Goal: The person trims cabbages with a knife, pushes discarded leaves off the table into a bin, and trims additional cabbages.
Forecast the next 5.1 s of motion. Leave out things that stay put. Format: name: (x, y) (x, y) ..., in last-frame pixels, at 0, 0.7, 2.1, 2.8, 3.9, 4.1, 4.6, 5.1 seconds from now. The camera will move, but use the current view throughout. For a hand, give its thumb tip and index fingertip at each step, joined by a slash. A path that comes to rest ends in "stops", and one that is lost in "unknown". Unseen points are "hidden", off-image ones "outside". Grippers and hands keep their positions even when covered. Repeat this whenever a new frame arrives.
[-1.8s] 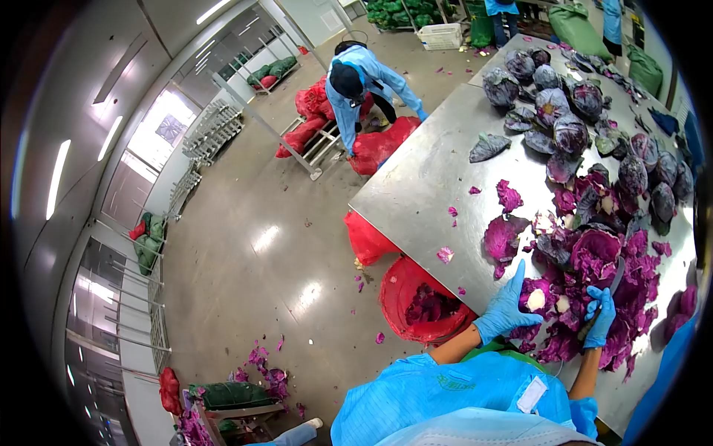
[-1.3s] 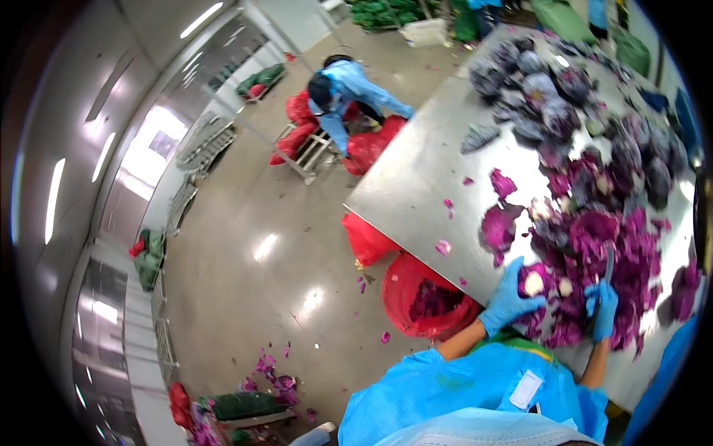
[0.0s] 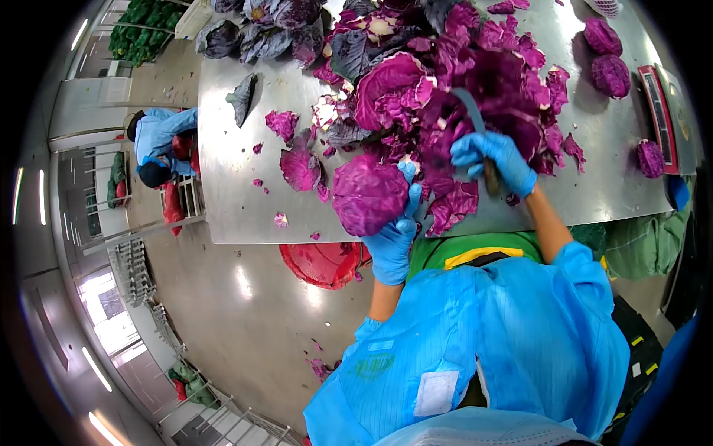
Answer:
peeled purple cabbage: (370, 195) (388, 176) (408, 170) (425, 183) (423, 180) (428, 177) (427, 173) (428, 170)
curved knife: (480, 134) (477, 147) (490, 114) (455, 144) (445, 162) (458, 161) (445, 178) (440, 172)
left hand: (347, 200)/(393, 166) (352, 189)/(396, 165) (372, 164)/(383, 152) (435, 223)/(384, 144) (444, 214)/(396, 153) (451, 205)/(403, 150) (448, 198)/(393, 148) (451, 193)/(392, 147)
right hand: (476, 135)/(459, 146) (474, 158)/(457, 152) (470, 116)/(449, 115) (438, 147)/(432, 167) (452, 176)/(453, 174) (465, 176)/(468, 172) (449, 193)/(459, 190) (454, 191)/(459, 184)

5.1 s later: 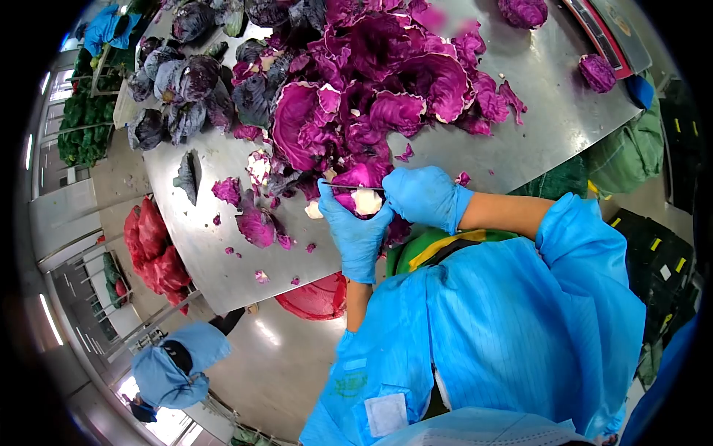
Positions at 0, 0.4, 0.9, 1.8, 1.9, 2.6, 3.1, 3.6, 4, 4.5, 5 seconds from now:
peeled purple cabbage: (362, 190) (359, 196) (357, 207) (356, 203) (357, 204) (348, 205) (344, 198) (341, 197) (339, 196) stops
curved knife: (373, 188) (375, 179) (355, 164) (360, 194) (359, 195) (361, 198) (357, 219) (357, 220) (352, 212) (342, 219) (342, 211)
left hand: (393, 203)/(322, 181) (389, 199)/(322, 184) (383, 222)/(319, 199) (385, 216)/(328, 186) (386, 216)/(327, 188) (363, 223)/(322, 187) (365, 212)/(321, 181) (353, 213)/(321, 179) (348, 207)/(320, 177) (349, 205)/(311, 178) (353, 204)/(314, 179)
right hand: (393, 200)/(396, 191) (388, 188)/(391, 182) (371, 188)/(369, 173) (382, 194)/(357, 168) (383, 196)/(358, 170) (372, 210)/(356, 188) (370, 203)/(366, 189) (365, 202)/(365, 190) (362, 199)/(359, 187) (352, 195)/(315, 192) (350, 194)/(312, 189)

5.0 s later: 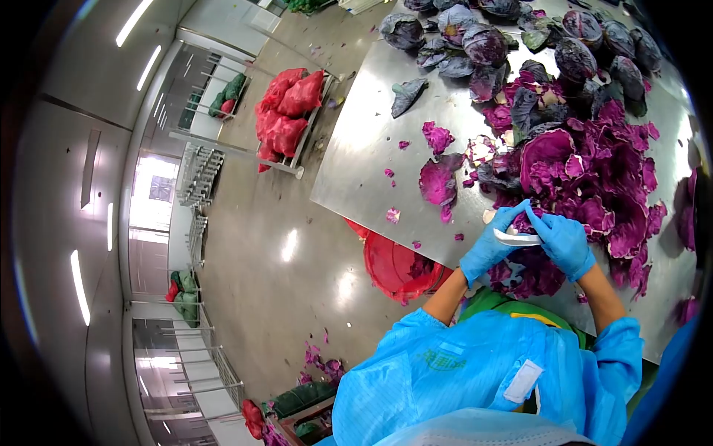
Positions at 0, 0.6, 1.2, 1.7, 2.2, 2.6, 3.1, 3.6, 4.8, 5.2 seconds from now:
peeled purple cabbage: (526, 224) (529, 223) (525, 234) (529, 237) (535, 240) (530, 237) (534, 244) (531, 248) (529, 250) (546, 250)
curved knife: (528, 240) (535, 235) (533, 208) (542, 219) (551, 228) (533, 238) (554, 228) (545, 226) (606, 238) (568, 242)
left hand: (529, 243)/(525, 202) (530, 239)/(526, 206) (524, 242)/(523, 209) (526, 245)/(527, 209) (532, 253)/(532, 211) (540, 251)/(530, 215) (532, 255)/(522, 215) (538, 255)/(528, 220) (533, 272)/(507, 217) (543, 275)/(546, 212)
right hand: (540, 235)/(530, 207) (532, 240)/(526, 203) (539, 240)/(532, 206) (544, 242)/(537, 210) (544, 244)/(546, 216) (544, 245)/(544, 230) (544, 256)/(553, 226) (556, 233)/(559, 212) (599, 252)/(612, 233) (551, 265)/(559, 232)

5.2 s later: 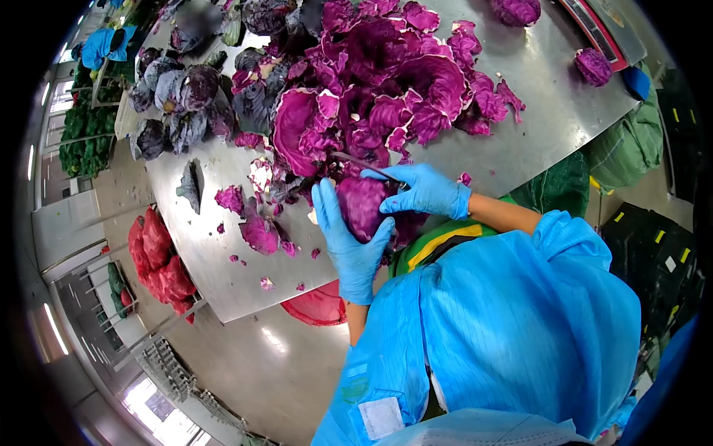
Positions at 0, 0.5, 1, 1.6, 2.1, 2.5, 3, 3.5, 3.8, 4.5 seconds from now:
peeled purple cabbage: (365, 206) (358, 227) (364, 197) (336, 214) (349, 215) (360, 221) (347, 224) (359, 227) (350, 223) (345, 220)
curved knife: (381, 173) (394, 156) (382, 155) (378, 136) (342, 173) (356, 196) (387, 163) (366, 196) (376, 181) (399, 169)
left hand: (390, 221)/(325, 184) (384, 235)/(321, 211) (391, 222)/(327, 199) (304, 231)/(323, 200) (327, 228)/(343, 195) (338, 227)/(344, 204) (327, 237)/(328, 213) (360, 235)/(324, 209) (365, 237)/(312, 209) (372, 232)/(296, 211)
right hand: (382, 212)/(366, 174) (411, 173)/(411, 164) (372, 187)/(380, 178) (374, 165)/(360, 151) (359, 218)/(337, 169) (375, 209)/(344, 181) (376, 197)/(359, 150) (386, 171)/(369, 156) (376, 217)/(344, 168) (404, 200)/(394, 206)

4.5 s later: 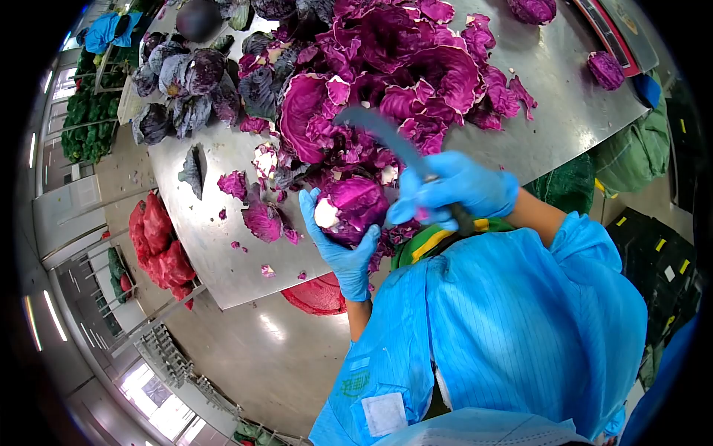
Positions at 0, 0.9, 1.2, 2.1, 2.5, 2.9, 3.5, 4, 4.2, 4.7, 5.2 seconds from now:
peeled purple cabbage: (352, 210) (361, 204) (373, 205) (371, 200) (368, 191) (375, 203) (380, 207) (375, 211) (379, 210) (369, 203) (377, 192)
curved knife: (412, 159) (380, 209) (375, 184) (385, 205) (376, 198) (375, 141) (385, 182) (382, 173) (374, 165) (378, 189) (389, 178)
left hand: (379, 223)/(301, 198) (393, 208)/(326, 188) (391, 213)/(340, 182) (382, 204)/(352, 177) (385, 203)/(351, 177) (382, 198)/(353, 177) (390, 206)/(351, 182) (380, 215)/(347, 187) (387, 216)/(348, 188) (400, 208)/(346, 182) (399, 202)/(349, 182)
right hand: (416, 192)/(404, 198) (383, 207)/(360, 167) (389, 207)/(388, 186) (396, 205)/(369, 171) (393, 197)/(369, 169) (397, 178)/(374, 141) (400, 168)/(401, 161) (392, 198)/(381, 180) (390, 197)/(374, 171) (385, 211)/(372, 169) (385, 205)/(392, 173)

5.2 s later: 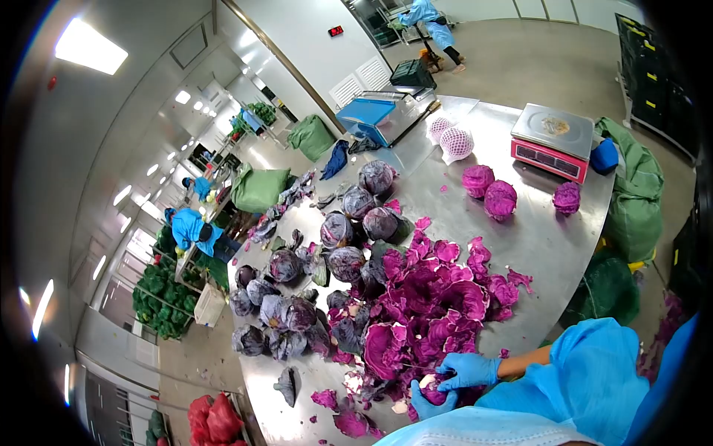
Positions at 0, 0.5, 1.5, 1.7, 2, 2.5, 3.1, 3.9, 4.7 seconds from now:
peeled purple cabbage: (436, 388) (434, 394) (454, 409) (460, 411) (465, 409) (467, 404) (465, 401) (467, 401) (434, 368)
curved knife: (439, 375) (436, 363) (445, 402) (449, 414) (454, 410) (455, 405) (452, 387) (442, 394) (480, 294)
left hand: (454, 391)/(414, 385) (455, 393)/(414, 386) (445, 410)/(447, 398) (446, 412)/(451, 403) (458, 410)/(458, 397) (463, 409)/(459, 392) (450, 392)/(462, 379) (464, 396)/(470, 379) (442, 375)/(417, 354)
right hand: (438, 390)/(442, 372) (443, 391)/(449, 378) (464, 408)/(440, 402) (465, 404)/(446, 405) (470, 402)/(454, 398) (471, 397)/(449, 396) (479, 394)/(449, 391) (462, 398)/(448, 399) (429, 250)/(427, 231)

